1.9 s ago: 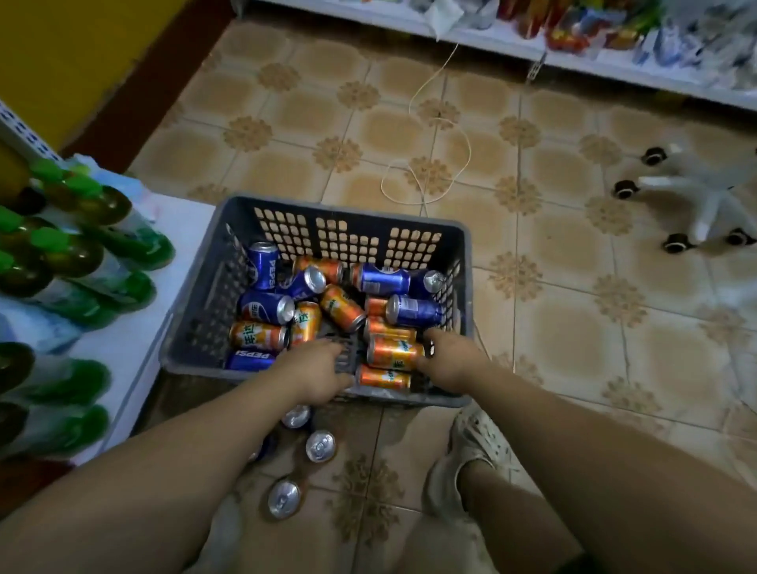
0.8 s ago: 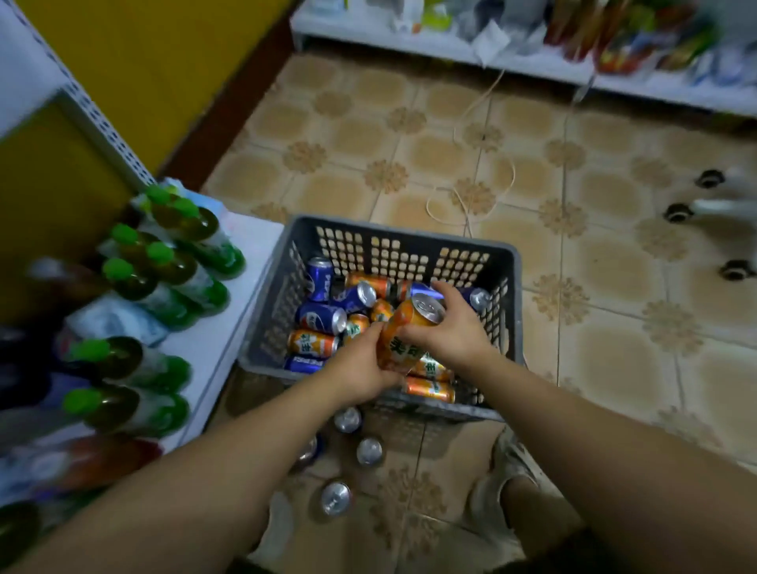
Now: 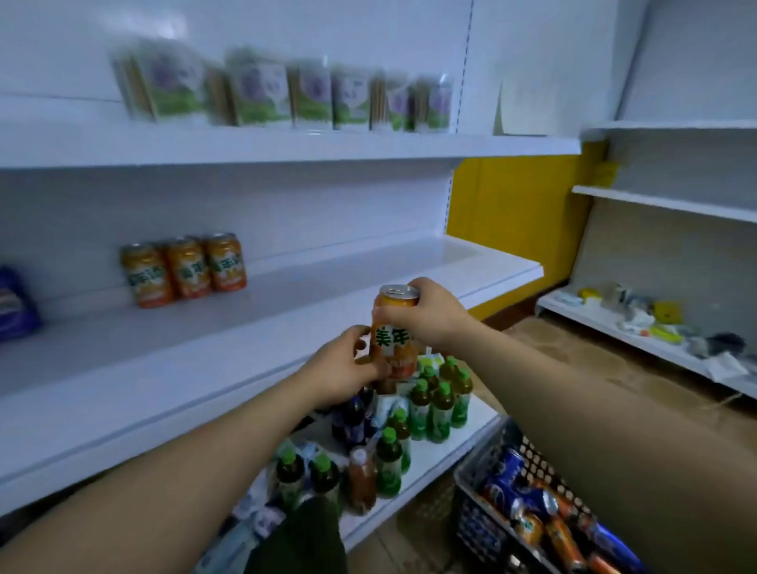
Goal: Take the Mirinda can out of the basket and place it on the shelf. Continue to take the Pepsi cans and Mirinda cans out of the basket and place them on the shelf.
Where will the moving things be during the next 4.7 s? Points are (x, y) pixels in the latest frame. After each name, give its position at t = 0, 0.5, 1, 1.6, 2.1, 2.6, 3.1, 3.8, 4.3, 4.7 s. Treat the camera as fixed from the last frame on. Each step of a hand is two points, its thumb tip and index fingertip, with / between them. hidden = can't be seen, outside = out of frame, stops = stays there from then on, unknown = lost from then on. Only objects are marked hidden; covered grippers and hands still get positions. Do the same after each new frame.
orange Mirinda can: (396, 331) (278, 317) (255, 285) (255, 258) stops
left hand: (395, 363)/(373, 328) (230, 359)/(208, 339) (226, 353)/(201, 331) (225, 354)/(202, 330) (225, 352)/(200, 330) (224, 354)/(200, 329) (226, 354)/(201, 331) (225, 354)/(199, 334) (503, 410)/(488, 362) (591, 515)/(585, 476)
right hand: (372, 309)/(397, 296) (247, 297)/(278, 273) (237, 287)/(260, 249) (243, 258)/(262, 237) (244, 253)/(262, 232) (216, 262)/(254, 224) (184, 260)/(223, 224) (300, 279)/(324, 248) (525, 349)/(554, 324) (653, 473)/(692, 455)

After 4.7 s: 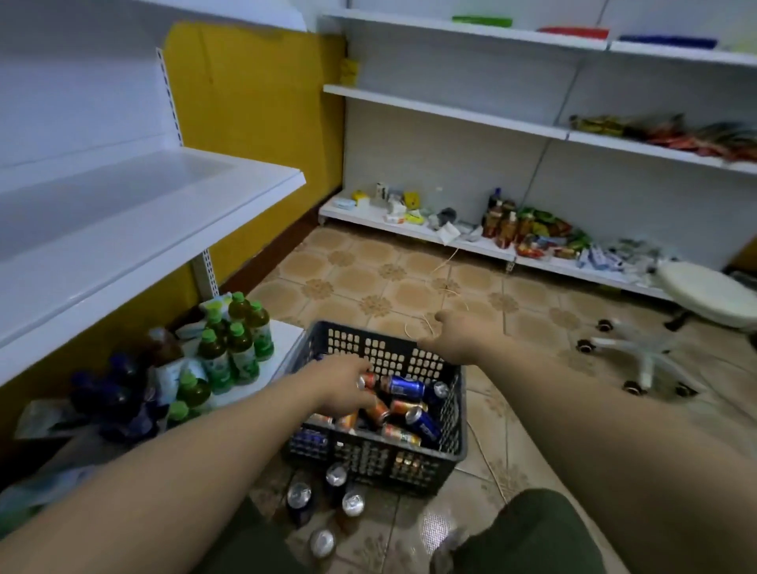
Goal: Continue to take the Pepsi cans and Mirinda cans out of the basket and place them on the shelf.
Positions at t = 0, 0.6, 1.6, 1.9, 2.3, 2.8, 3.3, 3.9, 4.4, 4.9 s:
blue Pepsi can: (422, 423) (417, 402) (386, 360) (340, 303) (152, 291) outside hidden hidden hidden hidden
left hand: (379, 398)/(372, 365) (386, 418)/(382, 414) (387, 385)/(372, 364) (324, 311)/(318, 294) (161, 286)/(119, 260) outside unknown
right hand: (415, 341)/(436, 315) (411, 413)/(418, 407) (385, 353)/(400, 343) (351, 318)/(363, 301) (162, 357)/(175, 280) outside outside outside outside outside

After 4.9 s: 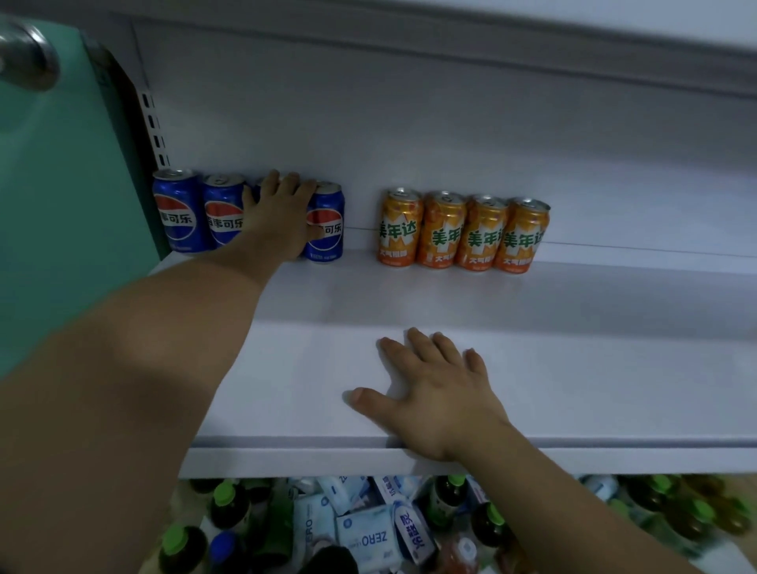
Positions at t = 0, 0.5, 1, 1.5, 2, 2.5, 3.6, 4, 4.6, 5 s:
orange Mirinda can: outside outside outside outside outside outside outside outside (528, 348) (438, 284)
left hand: (320, 228)/(309, 177) (349, 276)/(332, 223) (687, 553)/(656, 441) outside outside outside outside outside (429, 384)/(406, 335) (428, 381)/(408, 330)
right hand: (354, 389)/(381, 333) (357, 384)/(381, 344) outside outside outside outside outside outside (501, 338)/(539, 279) (430, 274)/(450, 232)

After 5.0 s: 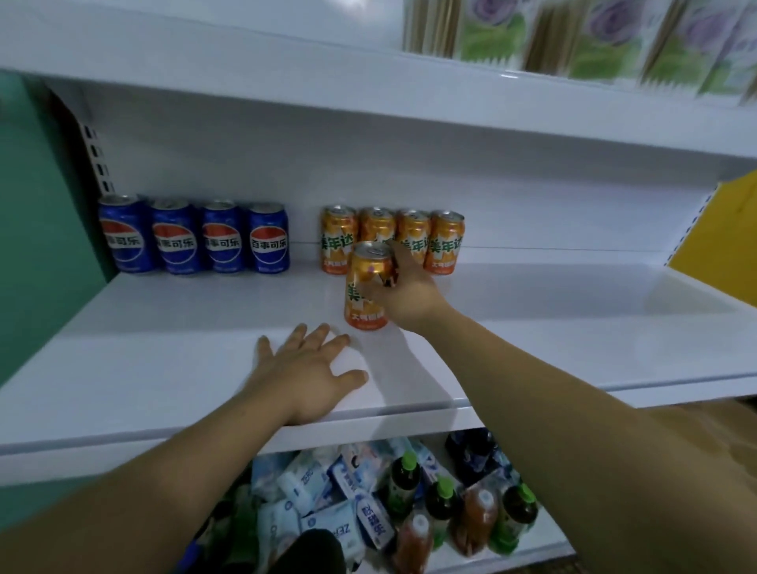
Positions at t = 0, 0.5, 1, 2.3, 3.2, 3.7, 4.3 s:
orange Mirinda can: (369, 285) (347, 262) (341, 256) hidden hidden hidden hidden
left hand: (364, 366)/(348, 327) (365, 368)/(346, 326) (364, 368)/(345, 326) outside outside outside outside
right hand: (360, 277)/(376, 242) (340, 257)/(361, 226) (338, 252)/(360, 222) outside outside outside outside

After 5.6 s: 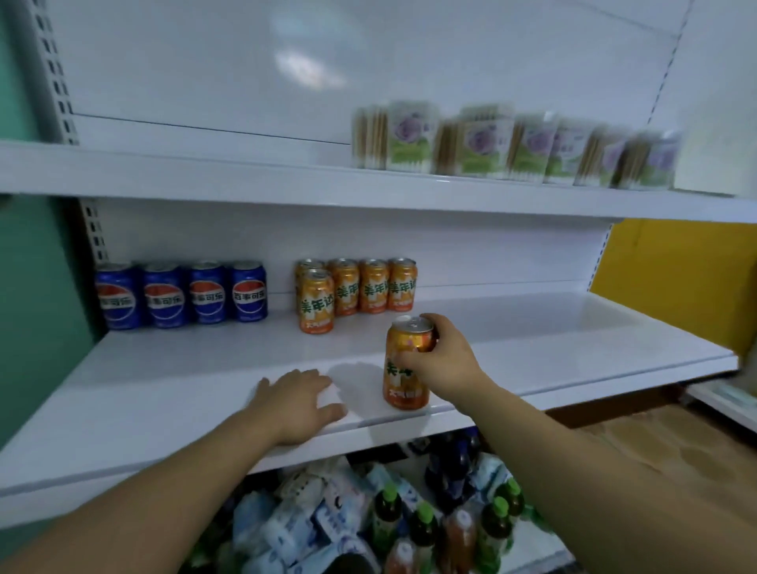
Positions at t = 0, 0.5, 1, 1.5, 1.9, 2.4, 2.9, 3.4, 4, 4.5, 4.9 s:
orange Mirinda can: (408, 362) (358, 326) (350, 305) (343, 299) stops
left hand: (347, 402)/(331, 374) (335, 397)/(317, 364) (335, 398)/(317, 364) (335, 398)/(316, 365) (333, 395)/(313, 365) (586, 510)/(561, 463) outside outside outside outside outside
right hand: (394, 355)/(414, 318) (350, 322)/(366, 293) (341, 304)/(358, 274) (337, 300)/(364, 273) (364, 327)/(378, 299) (611, 434)/(635, 396) outside outside outside outside (704, 565)/(723, 540)

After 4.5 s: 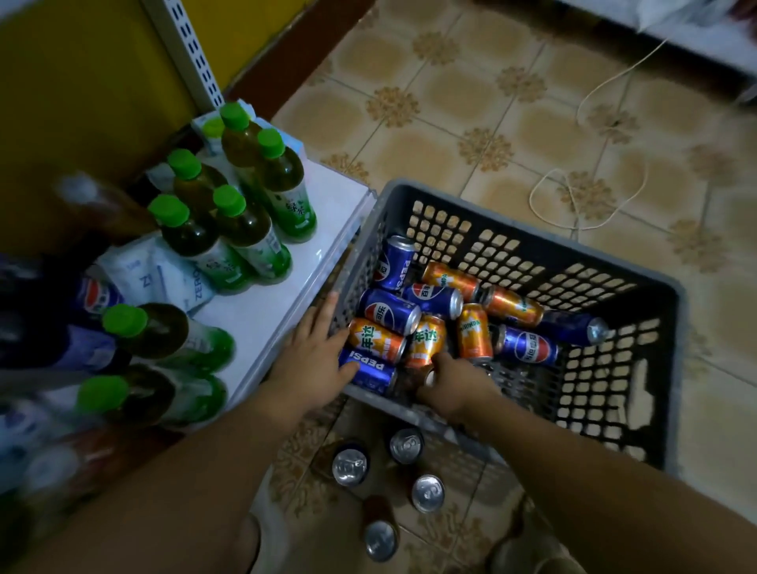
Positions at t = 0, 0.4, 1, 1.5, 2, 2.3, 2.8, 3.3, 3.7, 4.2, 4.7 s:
orange Mirinda can: (420, 381) (444, 390) hidden hidden hidden hidden hidden hidden hidden hidden hidden
left hand: (361, 361)/(352, 320) (448, 450)/(429, 334) unknown
right hand: (412, 387)/(431, 360) (427, 392)/(463, 243) unknown

